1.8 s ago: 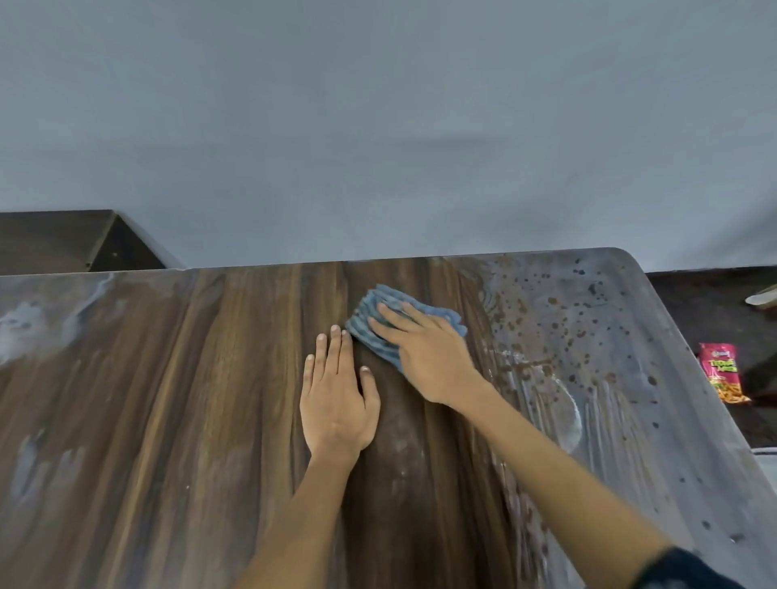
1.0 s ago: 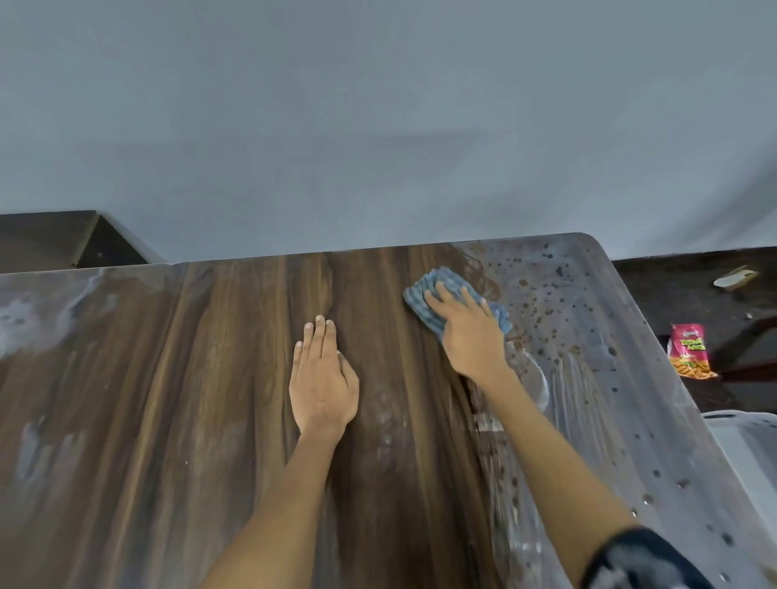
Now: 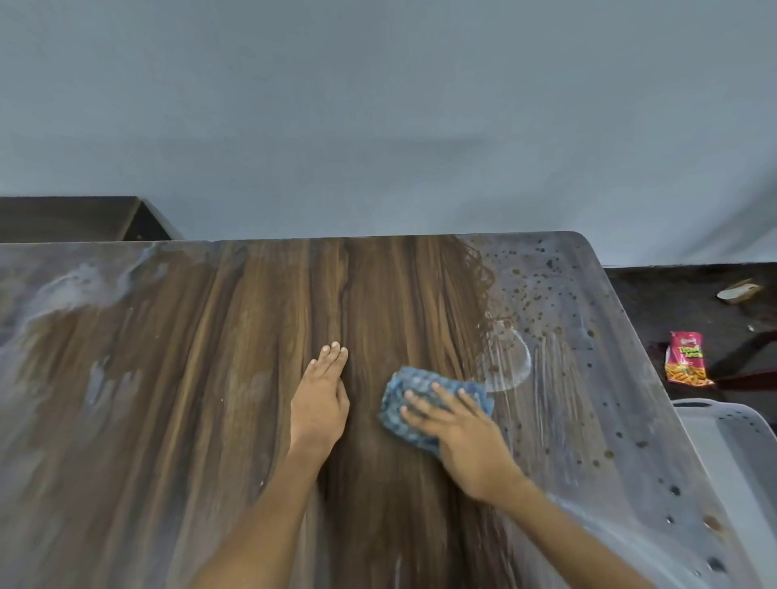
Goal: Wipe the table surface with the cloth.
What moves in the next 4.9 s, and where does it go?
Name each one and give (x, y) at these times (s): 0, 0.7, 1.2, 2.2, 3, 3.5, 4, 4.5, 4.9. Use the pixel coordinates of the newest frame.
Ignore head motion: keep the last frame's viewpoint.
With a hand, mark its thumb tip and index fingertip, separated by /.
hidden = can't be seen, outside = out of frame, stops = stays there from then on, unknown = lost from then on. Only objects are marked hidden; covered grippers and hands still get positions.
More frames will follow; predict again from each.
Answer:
blue checkered cloth: (430, 408) (475, 400) (447, 474) (406, 576) (457, 535) (458, 537) outside outside outside
left hand: (334, 375)/(341, 346) (337, 402)/(335, 371) (334, 433)/(330, 398) (318, 520)/(321, 469) (316, 554)/(314, 502) (314, 574)/(309, 521) (313, 583)/(310, 529) outside/(302, 588) outside
right hand: (431, 445)/(401, 409) (469, 421)/(445, 389) (447, 501)/(415, 468) outside (456, 579)/(421, 521) (459, 577)/(425, 518) outside outside outside

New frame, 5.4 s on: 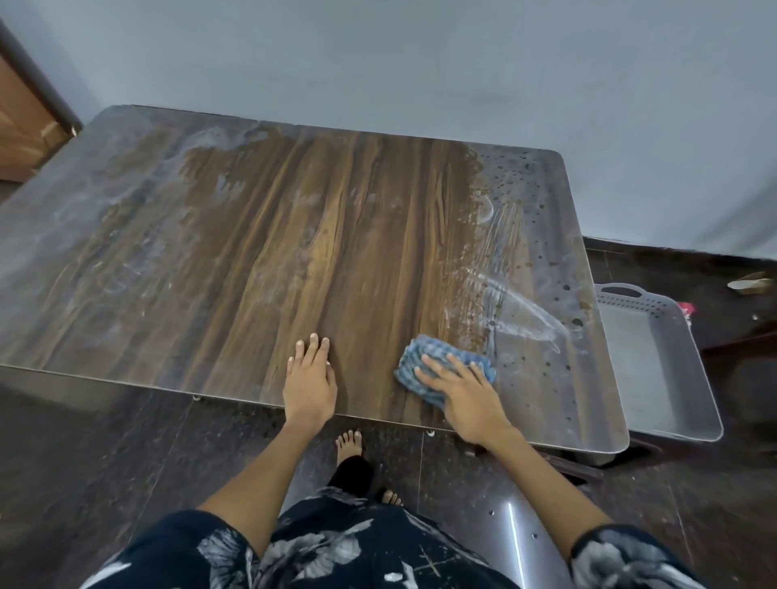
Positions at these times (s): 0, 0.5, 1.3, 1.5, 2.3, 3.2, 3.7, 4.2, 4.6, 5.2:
blue checkered cloth: (443, 370) (433, 390) (462, 239) (468, 208) (461, 169) (482, 151) (495, 172) (491, 200) (456, 210) (451, 240)
left hand: (323, 360)/(321, 336) (374, 358)/(374, 332) (427, 236)/(421, 214) (433, 207)/(425, 189) (432, 188)/(425, 174) (432, 188)/(424, 175) (424, 185)/(424, 177) (419, 190)/(419, 180) (415, 197)/(415, 185) (408, 223)/(406, 208)
right hand: (442, 393)/(416, 362) (436, 413)/(408, 387) (458, 250)/(444, 231) (463, 218)/(451, 202) (460, 175)/(446, 172) (460, 149)/(471, 135) (479, 165)/(486, 160) (478, 199)/(479, 192) (442, 212)/(437, 203) (437, 245)/(430, 235)

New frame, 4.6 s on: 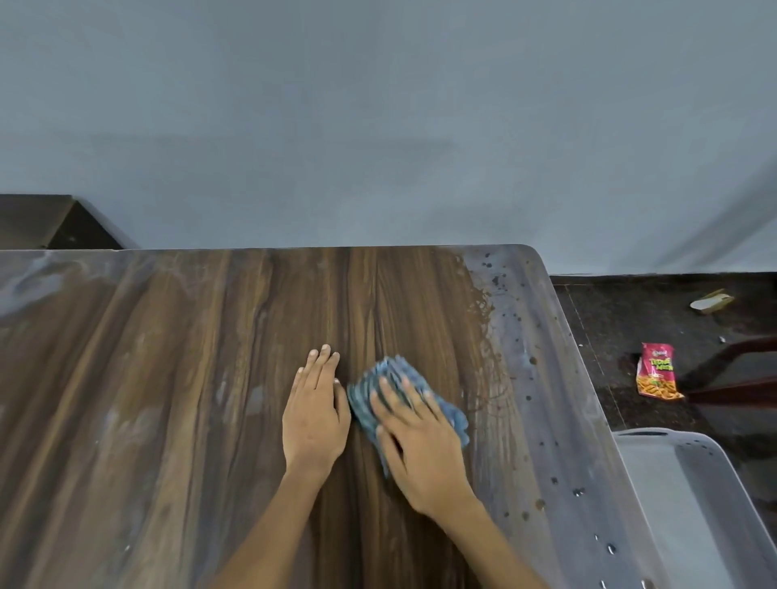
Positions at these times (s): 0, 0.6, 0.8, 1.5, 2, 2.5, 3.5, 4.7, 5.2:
blue checkered cloth: (404, 409) (405, 490) (488, 460) (501, 494) (499, 575) outside outside outside outside
left hand: (333, 380)/(331, 353) (325, 453)/(318, 416) (318, 482)/(313, 441) (306, 578)/(293, 522) outside/(288, 577) outside outside outside outside
right hand: (381, 423)/(371, 391) (382, 515)/(366, 476) (466, 458)/(461, 420) (477, 481)/(478, 436) (476, 573)/(466, 520) outside outside outside outside

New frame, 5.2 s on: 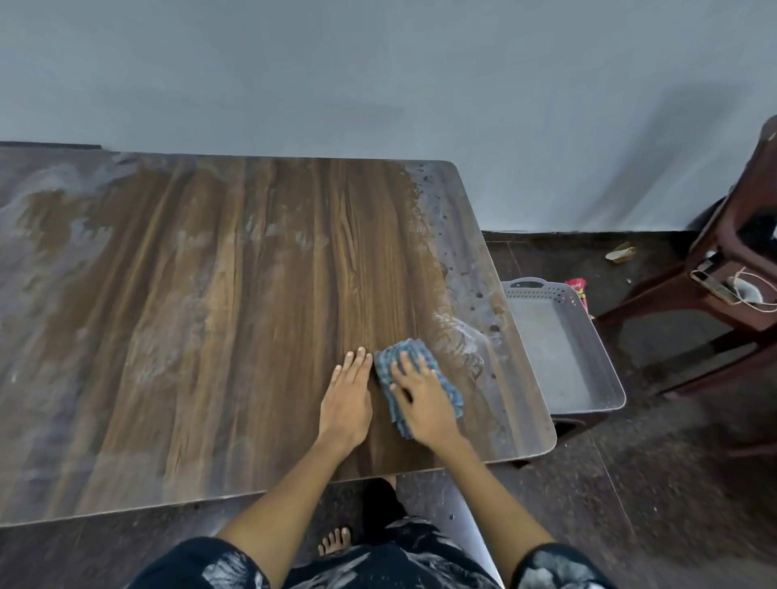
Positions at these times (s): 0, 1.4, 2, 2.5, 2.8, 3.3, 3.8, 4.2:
blue checkered cloth: (415, 384) (397, 174) (400, 168) (411, 172) (438, 198) (438, 231) (437, 262) (413, 261)
left hand: (358, 380)/(362, 343) (383, 210)/(377, 197) (380, 211)/(375, 196) (378, 211)/(375, 197) (378, 213)/(375, 199) (375, 219)/(375, 202) (378, 242)/(376, 223) (377, 262)/(374, 240)
right hand: (394, 380)/(389, 358) (386, 171)/(383, 161) (382, 163)/(389, 150) (399, 165)/(401, 154) (431, 193)/(430, 183) (431, 228)/(424, 219) (427, 260)/(421, 254) (401, 260)/(399, 242)

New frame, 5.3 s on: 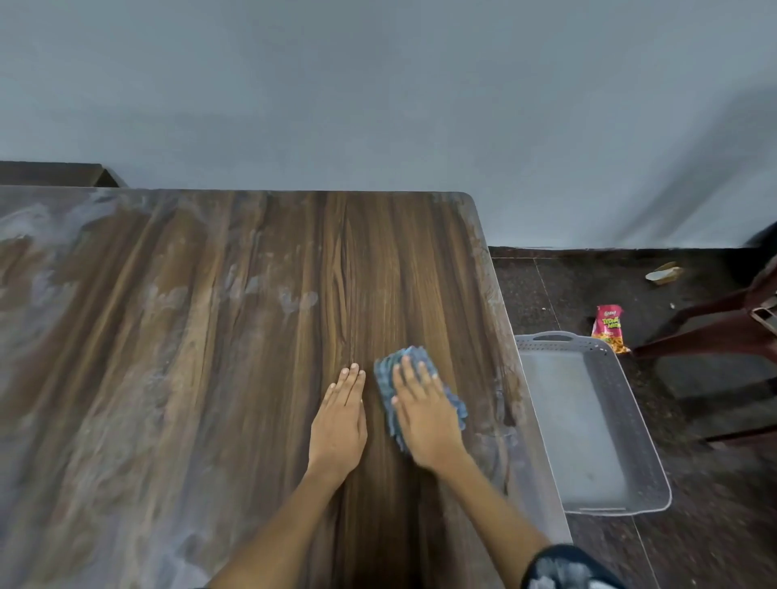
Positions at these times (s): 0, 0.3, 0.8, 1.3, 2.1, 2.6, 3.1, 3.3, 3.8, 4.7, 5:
blue checkered cloth: (415, 392) (485, 423) (439, 496) (414, 517) (505, 582) (494, 535) (498, 354) (484, 294) (451, 204) (406, 235) (468, 235)
left hand: (355, 397)/(356, 364) (353, 406)/(356, 374) (349, 425)/(350, 391) (346, 472)/(339, 436) (356, 529)/(341, 490) (433, 497)/(429, 450) (434, 332)/(422, 303) (412, 282)/(394, 261) (413, 285)/(394, 271) stops
right hand: (398, 392)/(400, 361) (473, 418)/(475, 393) (427, 509)/(424, 476) (397, 533)/(391, 494) outside/(481, 537) (475, 542)/(464, 494) (486, 350)/(492, 321) (473, 290)/(476, 267) (437, 196)/(442, 181) (394, 232)/(392, 215) (455, 229)/(461, 211)

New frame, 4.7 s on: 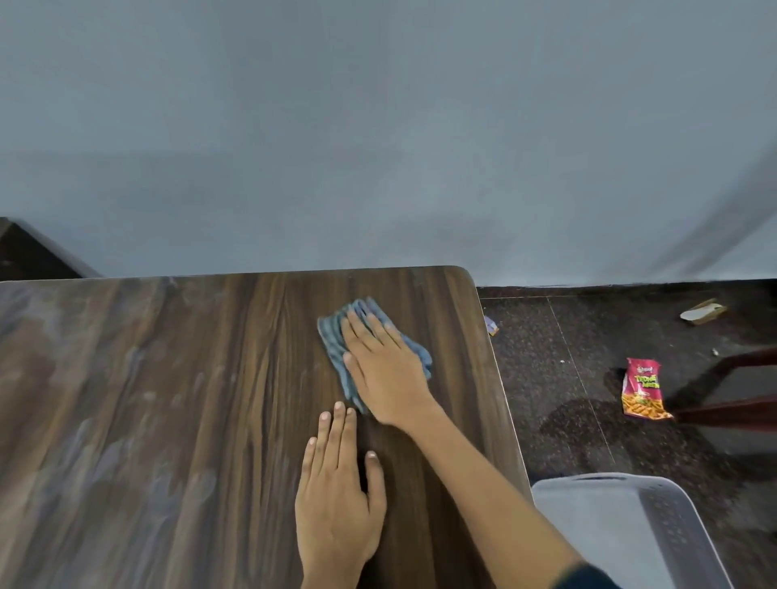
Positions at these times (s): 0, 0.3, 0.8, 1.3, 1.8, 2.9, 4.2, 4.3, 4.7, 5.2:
blue checkered cloth: (369, 350) (465, 345) (479, 375) (516, 526) outside outside outside outside outside outside
left hand: (369, 454)/(350, 414) (367, 450)/(347, 411) (368, 452)/(346, 411) (361, 494)/(344, 449) outside/(338, 555) outside outside outside outside outside
right hand: (348, 349)/(348, 317) (444, 337)/(454, 304) (462, 367)/(479, 332) (502, 514)/(522, 462) outside outside outside outside outside outside

